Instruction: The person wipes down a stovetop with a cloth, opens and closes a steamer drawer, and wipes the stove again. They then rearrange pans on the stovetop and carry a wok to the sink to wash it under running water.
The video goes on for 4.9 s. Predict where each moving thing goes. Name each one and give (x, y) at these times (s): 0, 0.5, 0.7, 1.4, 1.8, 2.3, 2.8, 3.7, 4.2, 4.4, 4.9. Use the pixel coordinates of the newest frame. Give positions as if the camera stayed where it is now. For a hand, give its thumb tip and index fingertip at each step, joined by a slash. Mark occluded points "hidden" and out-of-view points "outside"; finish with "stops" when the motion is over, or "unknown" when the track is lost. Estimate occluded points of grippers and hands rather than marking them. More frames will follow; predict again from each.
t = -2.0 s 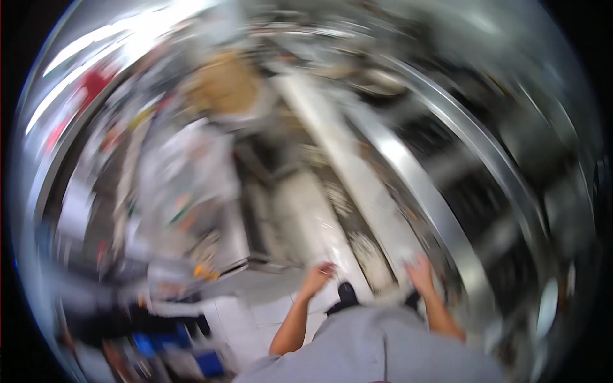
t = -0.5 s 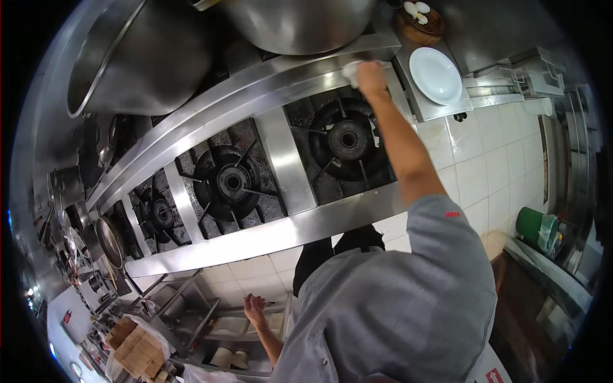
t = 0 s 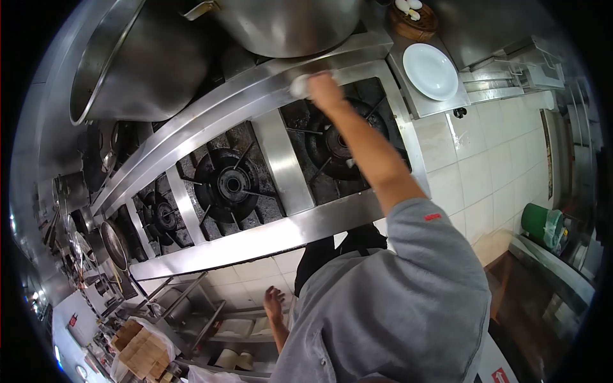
white cloth: (303, 86) (290, 92) (306, 86) (307, 82) (392, 44) (329, 65) (317, 67) (222, 107) (363, 61) (284, 89) (368, 76)
left hand: (274, 290)/(274, 286) (288, 293)/(288, 291) (274, 284)/(272, 281) (278, 288)/(277, 285) (286, 301)/(287, 298) (255, 291)/(256, 289) (238, 285)/(240, 283) (238, 282)/(240, 282) (233, 283)/(235, 283) (233, 278)/(234, 278) (241, 281)/(242, 280)
right hand: (316, 86)/(317, 87) (291, 97)/(291, 95) (317, 87)/(317, 85) (317, 88)/(319, 86) (390, 51)/(403, 41) (312, 70)/(322, 56) (298, 73)/(300, 65) (208, 117)/(206, 109) (338, 61)/(346, 61) (254, 94)/(271, 86) (385, 78)/(383, 71)

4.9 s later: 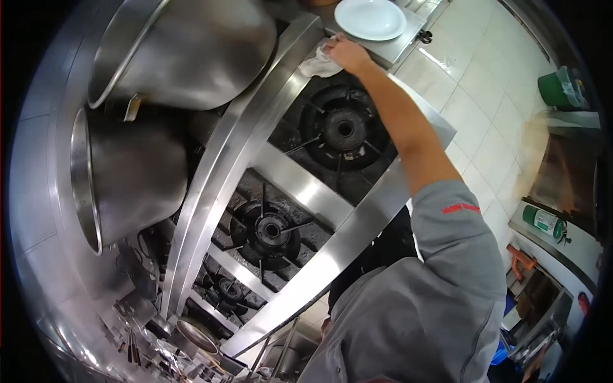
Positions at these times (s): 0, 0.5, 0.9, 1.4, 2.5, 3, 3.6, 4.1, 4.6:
white cloth: (321, 61) (408, 104) (452, 137) (402, 158) stops
white plate: (370, 18) (370, 18) (370, 18) (370, 18) (366, 14) (379, 26) (511, 122) (514, 115) (504, 133)
left hand: (327, 312)/(328, 310) (338, 297)/(339, 296) (354, 294)/(354, 293) (389, 277)/(387, 275) (384, 31)/(388, 43) (390, 35)/(376, 42) (526, 140)/(510, 148) (526, 133)/(515, 134) (514, 151)/(503, 155)
right hand: (334, 52)/(328, 48) (428, 116)/(426, 113) (461, 126)/(459, 115) (436, 104)/(437, 102) unknown

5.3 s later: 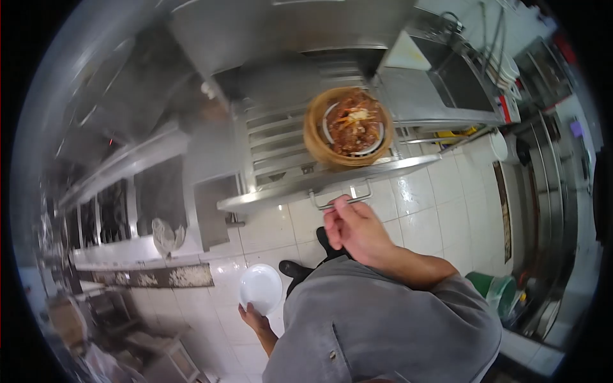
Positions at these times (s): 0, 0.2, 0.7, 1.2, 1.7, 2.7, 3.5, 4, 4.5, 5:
white cloth: (167, 237) (167, 237) (167, 237) (167, 237) (167, 237) (163, 234) (184, 168) (188, 197) (185, 188) (187, 200)
white plate: (260, 289) (265, 281) (305, 244) (255, 206) (362, 159) (402, 106) stops
steel steamer drawer: (335, 184) (332, 161) (301, 78) stops
left hand: (250, 304)/(242, 299) (249, 294)/(241, 287) (279, 252)/(272, 242) (239, 224)/(231, 218) (327, 174)/(322, 167) (168, 246)/(155, 245) (165, 284)/(165, 282) (170, 312)/(173, 310) (182, 323)/(184, 323) (195, 334)/(195, 333)
right hand: (339, 204)/(323, 211) (331, 175)/(321, 194) (301, 73)/(296, 90) (337, 171)/(338, 180) (381, 160)/(381, 152) (394, 133)/(400, 131) (176, 163)/(179, 161) (182, 197)/(180, 194) (179, 187)/(175, 186) (185, 211)/(179, 205)

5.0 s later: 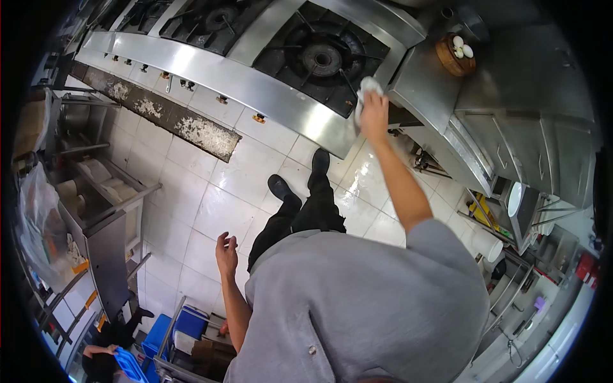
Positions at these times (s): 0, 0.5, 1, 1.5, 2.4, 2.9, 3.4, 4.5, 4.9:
white cloth: (367, 94) (246, 73) (344, 143) (324, 114) (211, 67) (263, 99) (281, 7) outside (381, 30)
left hand: (233, 237)/(227, 232) (234, 249)/(231, 247) (225, 246)/(224, 243) (192, 217)/(194, 216) (129, 158)/(132, 158) (121, 134)/(123, 136) (122, 125)/(124, 125) (144, 103)/(145, 108) (127, 121)/(129, 124)
right hand: (366, 105)/(366, 94) (240, 84)/(242, 73) (355, 134)/(354, 126) (312, 124)/(326, 110) (201, 79)/(209, 61) (251, 112)/(266, 102) (274, 11)/(282, 10) outside (384, 30)/(386, 32)

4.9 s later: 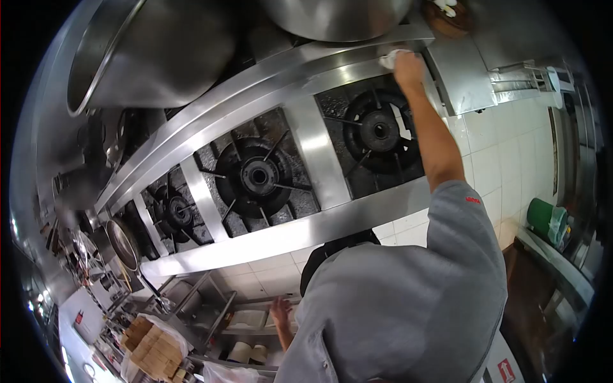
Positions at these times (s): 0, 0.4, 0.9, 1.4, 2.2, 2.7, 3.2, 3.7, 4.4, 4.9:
white cloth: (390, 59) (273, 97) (335, 71) (412, 54) (435, 61) (438, 136) (438, 137) (329, 216) (312, 118) (382, 225)
left hand: (279, 299)/(281, 297) (273, 287)/(275, 284) (289, 295)/(287, 294) (274, 288)/(277, 288) (276, 275)/(275, 272) (291, 272)/(291, 271) (283, 286)/(285, 285) (269, 303)/(270, 299) (269, 324)/(270, 321) (272, 309)/(272, 306)
right hand: (397, 60)/(398, 59) (253, 107)/(255, 106) (350, 72)/(351, 73) (432, 55)/(435, 52) (458, 66)/(456, 53) (448, 153)/(449, 147) (450, 145)/(445, 136) (331, 236)/(329, 228) (311, 143)/(300, 129) (391, 236)/(391, 225)

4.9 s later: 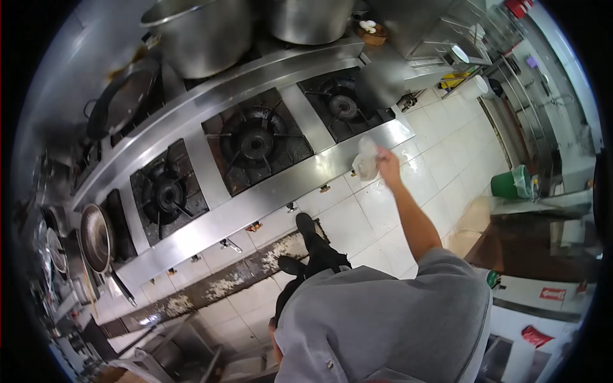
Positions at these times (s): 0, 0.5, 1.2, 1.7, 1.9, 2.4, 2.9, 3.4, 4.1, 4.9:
white cloth: (366, 159) (252, 211) (197, 239) stops
black frying pan with steel handle: (231, 245) (231, 245) (231, 245) (231, 245) (231, 245) (231, 245) (209, 248) (243, 291) (243, 274) (346, 94)
stacked pans with orange and black handles: hidden (245, 226) (245, 226) (245, 226) (245, 226) (227, 229) (227, 231) (232, 228) hidden hidden
left hand: (275, 314)/(274, 314) (262, 327)/(260, 326) (278, 331)/(282, 329) (227, 303)/(229, 300) (287, 286)/(286, 287) (237, 262)/(237, 263) (240, 257)/(241, 259) (280, 307)/(282, 309) (315, 322)/(309, 325) (325, 300)/(324, 299)
right hand: (376, 160)/(373, 149) (259, 221)/(255, 216) (233, 263)/(233, 257) (307, 253)/(313, 250) (294, 265)/(287, 254) (231, 229)/(235, 233) (242, 244)/(241, 239) (246, 242)/(248, 236) (317, 252)/(316, 245) (392, 78)/(391, 76)

